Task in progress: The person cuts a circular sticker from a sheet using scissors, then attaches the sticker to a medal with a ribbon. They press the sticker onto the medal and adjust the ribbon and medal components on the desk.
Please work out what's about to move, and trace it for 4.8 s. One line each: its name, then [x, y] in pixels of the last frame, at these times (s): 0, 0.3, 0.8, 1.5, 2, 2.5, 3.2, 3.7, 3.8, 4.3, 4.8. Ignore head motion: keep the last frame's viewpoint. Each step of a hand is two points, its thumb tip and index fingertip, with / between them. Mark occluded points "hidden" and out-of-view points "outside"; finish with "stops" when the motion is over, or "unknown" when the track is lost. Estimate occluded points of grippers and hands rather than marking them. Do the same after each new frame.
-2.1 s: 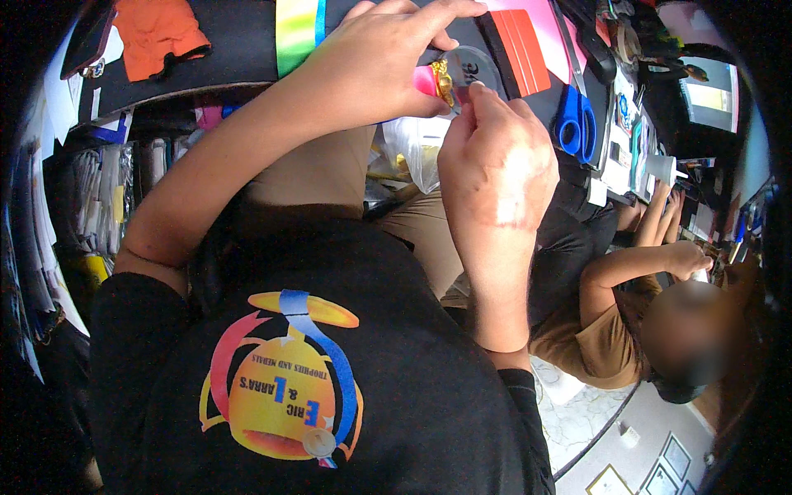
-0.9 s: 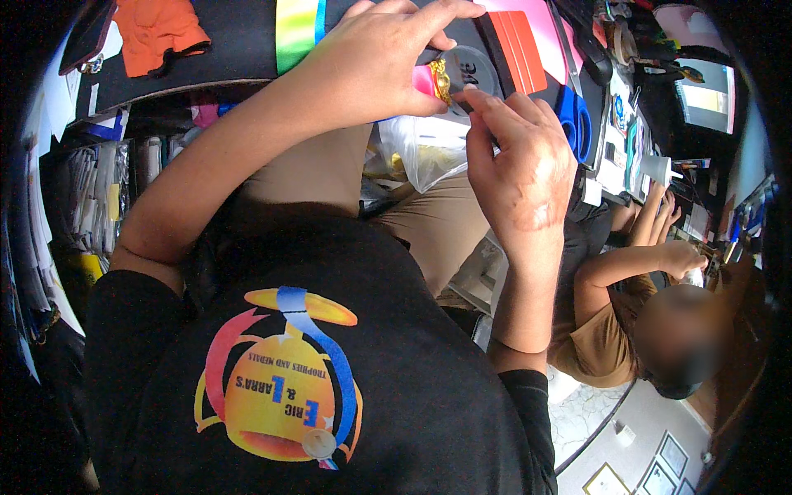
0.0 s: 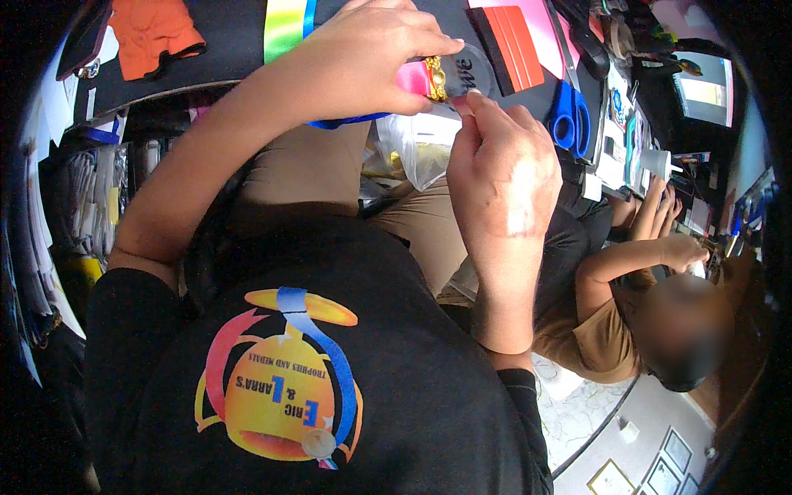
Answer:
clear round medal with rainbow ribbon: [438, 78] [444, 81] [448, 80] [455, 79] [450, 81] [452, 84] [450, 86] [441, 78] stops
metal cutter blade: [458, 104] [464, 102] [469, 105] [553, 189] [485, 116] [470, 120] [458, 133] [524, 133] [530, 93] outside [503, 113]
left hand: [419, 95]/[461, 46] [425, 94]/[458, 47] [431, 95]/[456, 48] [428, 96]/[456, 83] [420, 94]/[435, 79] [425, 96]/[437, 82] [424, 95]/[438, 82] [478, 143]/[487, 106] [506, 151]/[507, 114] outside unknown
right hand: [471, 132]/[474, 105] [475, 128]/[481, 104] [469, 132]/[476, 108] [560, 184]/[562, 158] [483, 138]/[496, 126] [467, 138]/[477, 107] [467, 139]/[474, 116] [522, 132]/[546, 104] [528, 105]/[553, 77] outside [505, 117]/[506, 106]

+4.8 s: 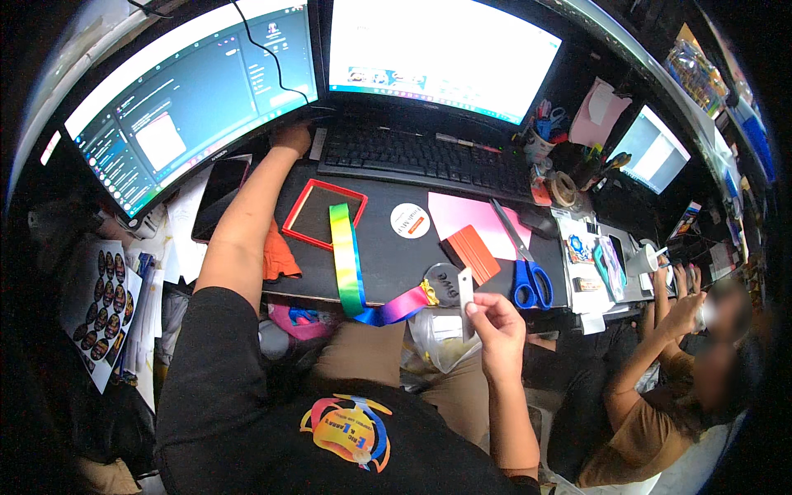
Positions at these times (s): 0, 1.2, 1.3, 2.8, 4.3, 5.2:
metal cutter blade: [467, 302] [490, 332] [490, 332] [442, 280] [340, 168] [296, 157]
left hand: [307, 127]/[306, 117] [312, 129]/[312, 120] [312, 129]/[312, 120] [307, 131]/[307, 131] [316, 133]/[313, 134] [334, 165]/[329, 179]
right hand: [467, 304]/[468, 297] [491, 336]/[491, 331] [492, 336]/[492, 330] [446, 285]/[443, 273] [345, 168]/[342, 159] [370, 162]/[349, 152]

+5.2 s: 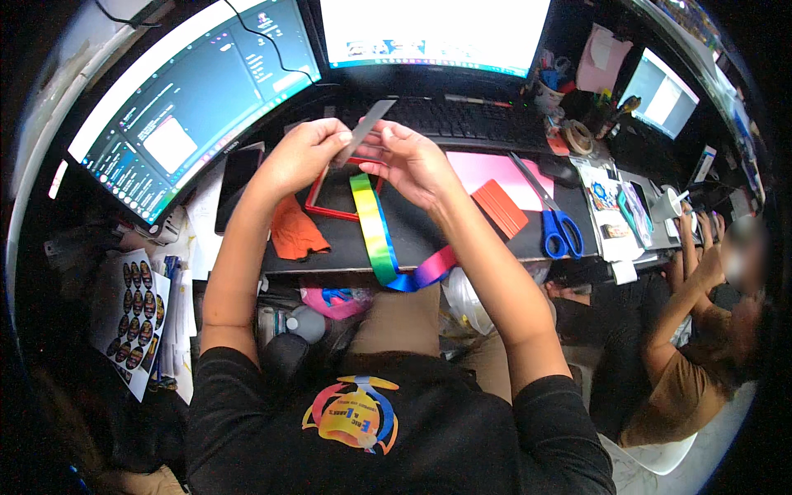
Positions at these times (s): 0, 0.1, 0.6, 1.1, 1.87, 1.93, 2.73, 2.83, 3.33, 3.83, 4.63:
clear round medal with rainbow ribbon: [445, 257] [445, 257] [458, 248] stops
metal cutter blade: [363, 131] [410, 141] [479, 232] [467, 231] stops
left hand: [348, 136]/[345, 150] [392, 153]/[392, 172] [456, 251]/[443, 230] [453, 263]/[447, 242] stops
right hand: [383, 127]/[361, 122] [422, 137]/[390, 132] [491, 233]/[484, 219] [471, 235]/[467, 226] [470, 238]/[464, 228] [471, 237]/[463, 229] [475, 235]/[463, 229] [476, 234]/[463, 231] [476, 233]/[465, 227] [473, 234]/[465, 226] [476, 234]/[461, 220]

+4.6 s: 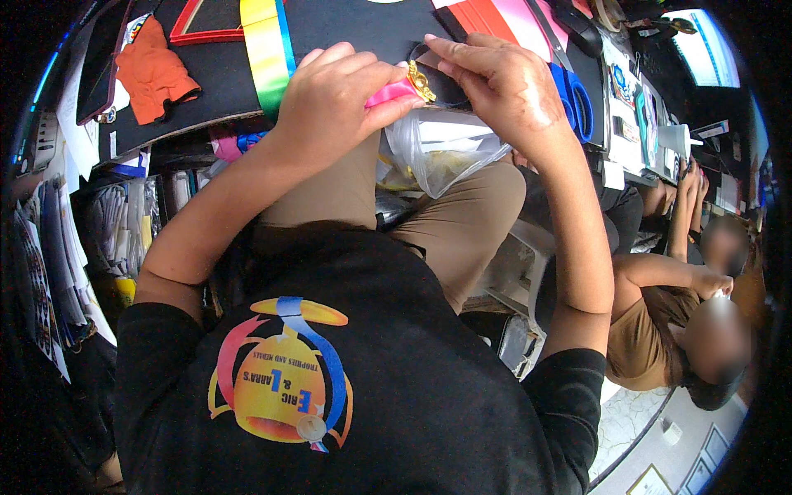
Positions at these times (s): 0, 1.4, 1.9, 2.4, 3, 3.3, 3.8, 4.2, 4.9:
metal cutter blade: [431, 59] [430, 76] [433, 73] [435, 74] [438, 75] [437, 76] [437, 78] [441, 82] [444, 83]
left hand: [406, 108]/[400, 71] [408, 109]/[399, 81] [408, 109]/[405, 74] [408, 110]/[398, 79] [409, 110]/[400, 77] [409, 109]/[400, 77] [409, 110]/[401, 78] [409, 110]/[401, 78] [420, 107]/[396, 88]
right hand: [448, 65]/[426, 38] [445, 85]/[437, 69] [452, 85]/[442, 70] [456, 80]/[439, 59] [467, 87]/[439, 65] [468, 93]/[442, 67] [464, 98]/[445, 70] [466, 103]/[450, 75] [464, 101]/[456, 77]

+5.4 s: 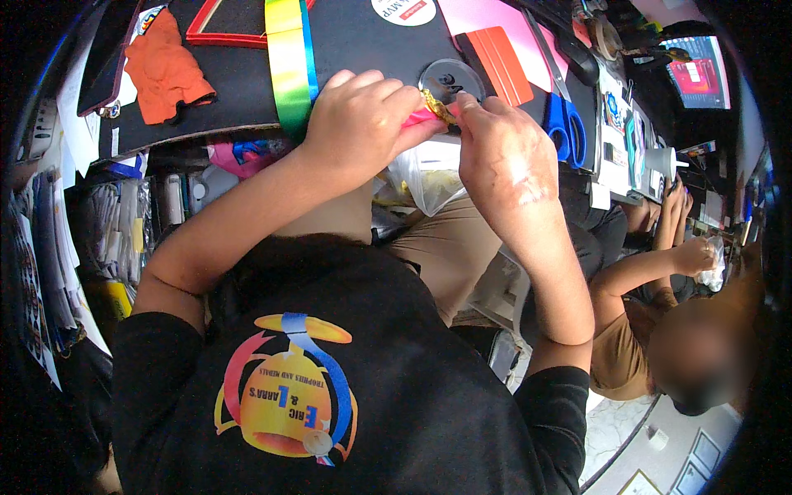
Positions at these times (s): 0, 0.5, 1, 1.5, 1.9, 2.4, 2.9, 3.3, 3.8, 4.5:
right hand: [473, 133]/[467, 106] [478, 135]/[467, 107] [483, 130]/[461, 104] [489, 136]/[465, 108] [491, 136]/[466, 107] [496, 134]/[470, 104] [492, 132]/[469, 108] [490, 132]/[466, 106] [492, 134]/[465, 109] [487, 145]/[471, 115]

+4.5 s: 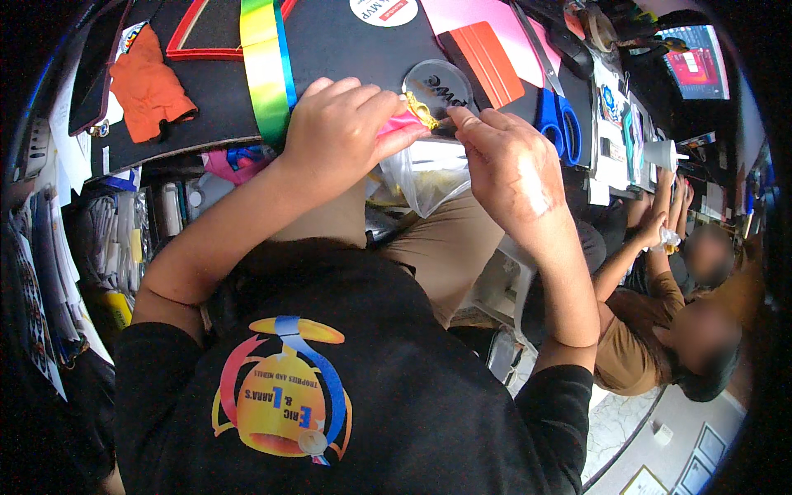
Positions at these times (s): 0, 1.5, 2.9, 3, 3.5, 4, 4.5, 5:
metal cutter blade: [449, 124] [463, 134] [434, 97] [432, 90] stops
left hand: [411, 137]/[391, 115] [412, 133]/[428, 83] [418, 135]/[429, 44] [419, 129]/[434, 38] [415, 130]/[433, 38] [406, 126]/[390, 103] [409, 126]/[384, 111] [411, 125]/[388, 110]
right hand: [474, 146]/[457, 116] [471, 143]/[478, 130] [438, 99]/[440, 88] [438, 94]/[439, 81] stops

